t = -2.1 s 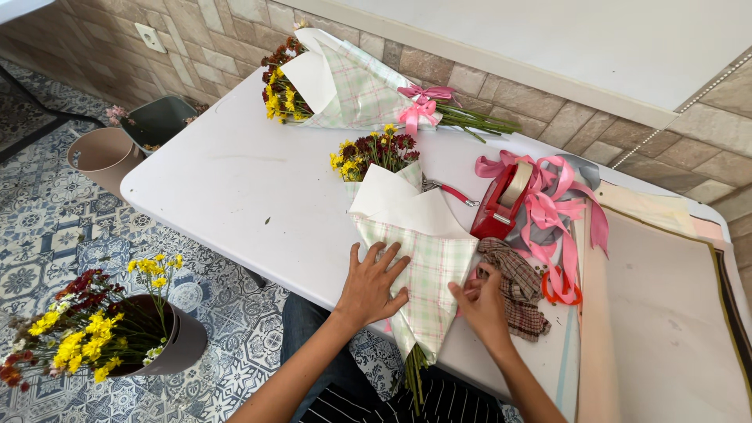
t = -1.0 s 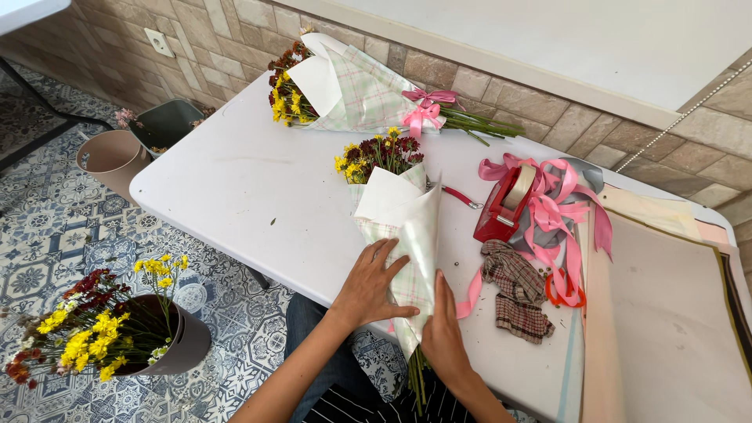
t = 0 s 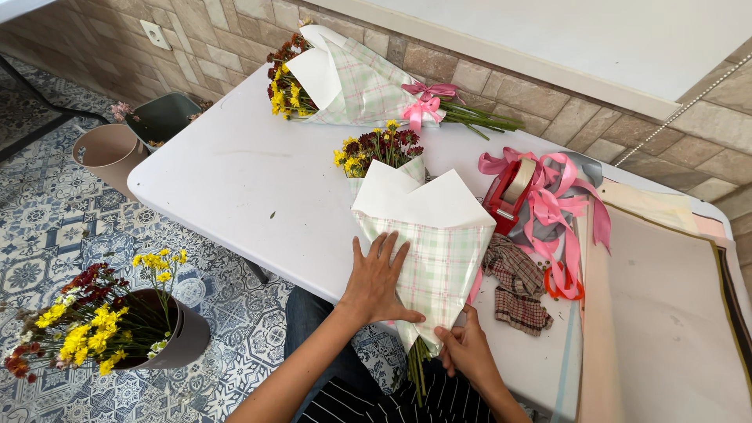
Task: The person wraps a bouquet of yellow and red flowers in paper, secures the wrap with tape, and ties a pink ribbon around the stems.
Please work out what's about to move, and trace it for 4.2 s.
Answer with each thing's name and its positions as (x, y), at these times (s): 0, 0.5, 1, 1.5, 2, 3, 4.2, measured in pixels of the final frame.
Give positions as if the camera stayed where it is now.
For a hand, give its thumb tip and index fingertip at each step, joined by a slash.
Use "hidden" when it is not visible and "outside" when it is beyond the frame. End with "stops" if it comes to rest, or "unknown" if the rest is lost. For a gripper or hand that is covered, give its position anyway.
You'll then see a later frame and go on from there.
bouquet in plaid paper: (414, 249) (406, 244) (398, 240) (396, 238) (398, 237) (397, 240) (400, 244)
left hand: (426, 322)/(408, 241) (427, 329)/(409, 246) (405, 296)/(380, 229) (424, 281)/(430, 242) (421, 292)/(428, 242) (409, 267)/(421, 233) (392, 282)/(422, 234)
right hand: (436, 328)/(454, 306) (435, 325)/(453, 287) (437, 341)/(418, 281) (439, 340)/(406, 289) (407, 357)/(404, 323) (413, 328)/(411, 294) (404, 313)/(399, 281)

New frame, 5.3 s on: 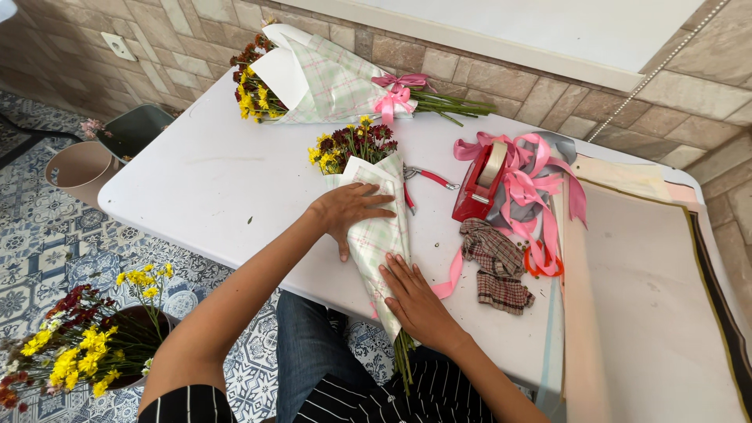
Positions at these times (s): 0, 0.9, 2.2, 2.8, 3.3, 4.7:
left hand: (341, 263)/(395, 216) (346, 255)/(399, 228) stops
right hand: (386, 299)/(380, 266) (387, 300)/(377, 268) (490, 184)/(492, 193) (476, 222)/(474, 229) (477, 225)/(479, 229) (424, 236)/(425, 243)

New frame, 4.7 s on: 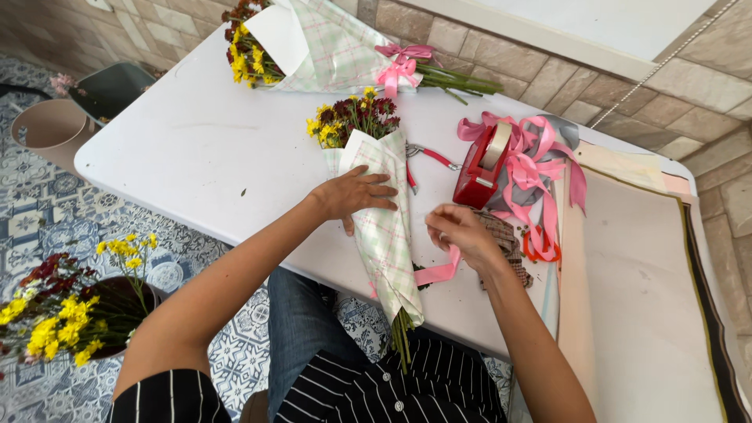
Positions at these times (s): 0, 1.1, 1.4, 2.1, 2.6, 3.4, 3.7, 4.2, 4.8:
left hand: (347, 237)/(393, 210) (348, 241)/(394, 210) (349, 242)/(394, 211) (348, 242)/(395, 212) (347, 243)/(394, 212) (350, 245)/(394, 212) (378, 255)/(400, 208) (391, 272)/(403, 216) (388, 279)/(405, 215)
right hand: (425, 217)/(425, 225) (379, 272)/(392, 265) (378, 273)/(392, 264) (393, 274)/(403, 263) (403, 263)/(406, 248) (411, 252)/(408, 253) (409, 257)/(405, 244) (409, 260)/(408, 246) (404, 260)/(411, 247)

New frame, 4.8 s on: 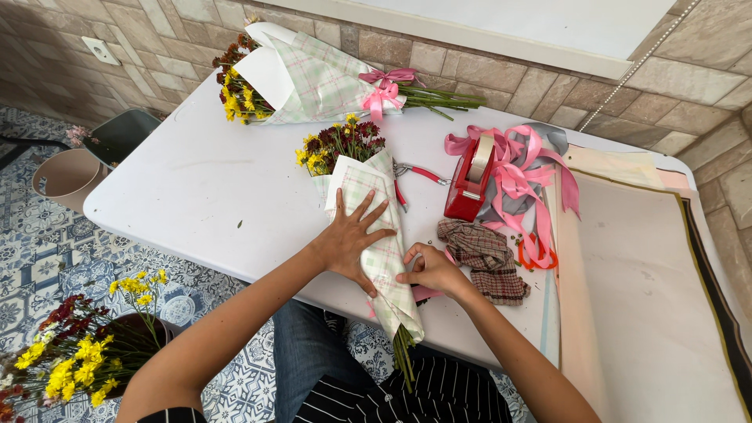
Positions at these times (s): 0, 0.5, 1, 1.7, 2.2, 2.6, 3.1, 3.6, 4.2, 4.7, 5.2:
left hand: (380, 300)/(394, 235) (371, 301)/(405, 273) (364, 303)/(403, 283) (364, 301)/(403, 279) (366, 297)/(401, 278) (368, 296)/(404, 275) (366, 298)/(404, 263) (367, 300)/(399, 252) (366, 300)/(403, 266) (366, 300)/(397, 271) (369, 301)/(388, 233)
right hand: (400, 279)/(406, 266) (398, 281)/(408, 279) (472, 186)/(476, 192) (460, 196)/(462, 201) (462, 202)/(461, 208) (451, 207)/(454, 210) (415, 267)/(415, 266) (393, 273)/(404, 274) (392, 285)/(405, 271) (402, 272)/(408, 257) (406, 254)/(411, 243)

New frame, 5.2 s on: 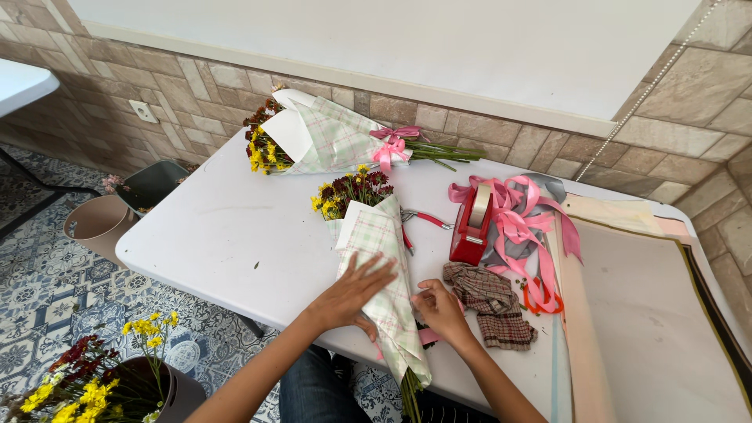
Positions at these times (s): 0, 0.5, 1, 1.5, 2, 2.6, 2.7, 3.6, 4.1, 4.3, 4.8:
bouquet in plaid paper: (376, 271) (377, 272) (378, 271) (381, 270) (381, 270) (381, 264) (381, 262) (382, 241) stops
pink ribbon: (429, 336) (429, 336) (429, 336) (446, 308) (448, 284) (427, 304) (432, 312) (427, 317) (434, 304) stops
left hand: (380, 343)/(399, 276) (374, 277)/(323, 260) (377, 275)/(351, 254) (453, 321)/(448, 284) (438, 286)/(428, 307) (405, 330)/(379, 342) (406, 333)/(381, 357) (382, 340)/(388, 334) (370, 328)/(364, 339) (367, 316)/(368, 316) (359, 284)/(368, 289)
right hand: (416, 297)/(421, 286) (416, 272)/(422, 259) (439, 307)/(429, 298) (455, 308)/(456, 312) (444, 299)/(437, 281) (433, 321)/(438, 336) (429, 325)/(430, 338) (416, 335)/(407, 328) (476, 301)/(466, 308) (463, 303)/(454, 299) (458, 304)/(460, 312)

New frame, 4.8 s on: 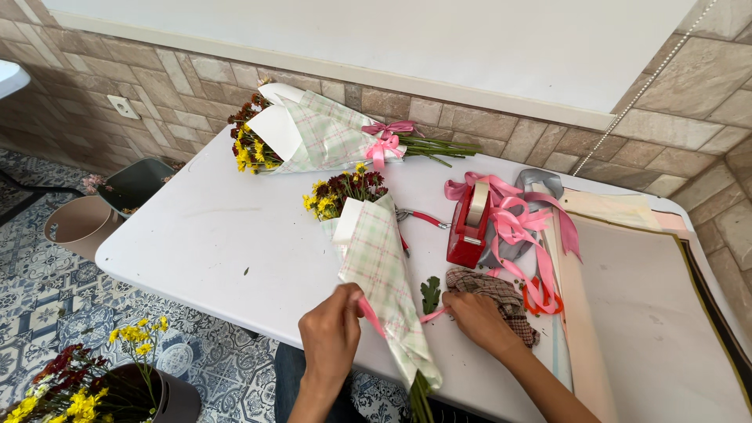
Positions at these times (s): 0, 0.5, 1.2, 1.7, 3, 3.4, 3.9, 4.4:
pink ribbon: (430, 316) (426, 297) (431, 294) (406, 301) (410, 300) (420, 305) stops
left hand: (351, 294)/(361, 299) (413, 296)/(418, 273) (411, 291)/(427, 297) (397, 267)/(416, 260) (426, 247)/(428, 245) (411, 291)/(417, 288) (410, 300)/(413, 301) (416, 300)/(429, 301)
right hand: (454, 306)/(456, 315) (438, 298)/(437, 268) (456, 303)/(448, 287) (431, 334)/(427, 299) (414, 286)/(405, 279) (426, 281)/(427, 278) (423, 300)/(427, 298) (449, 282)/(448, 277)

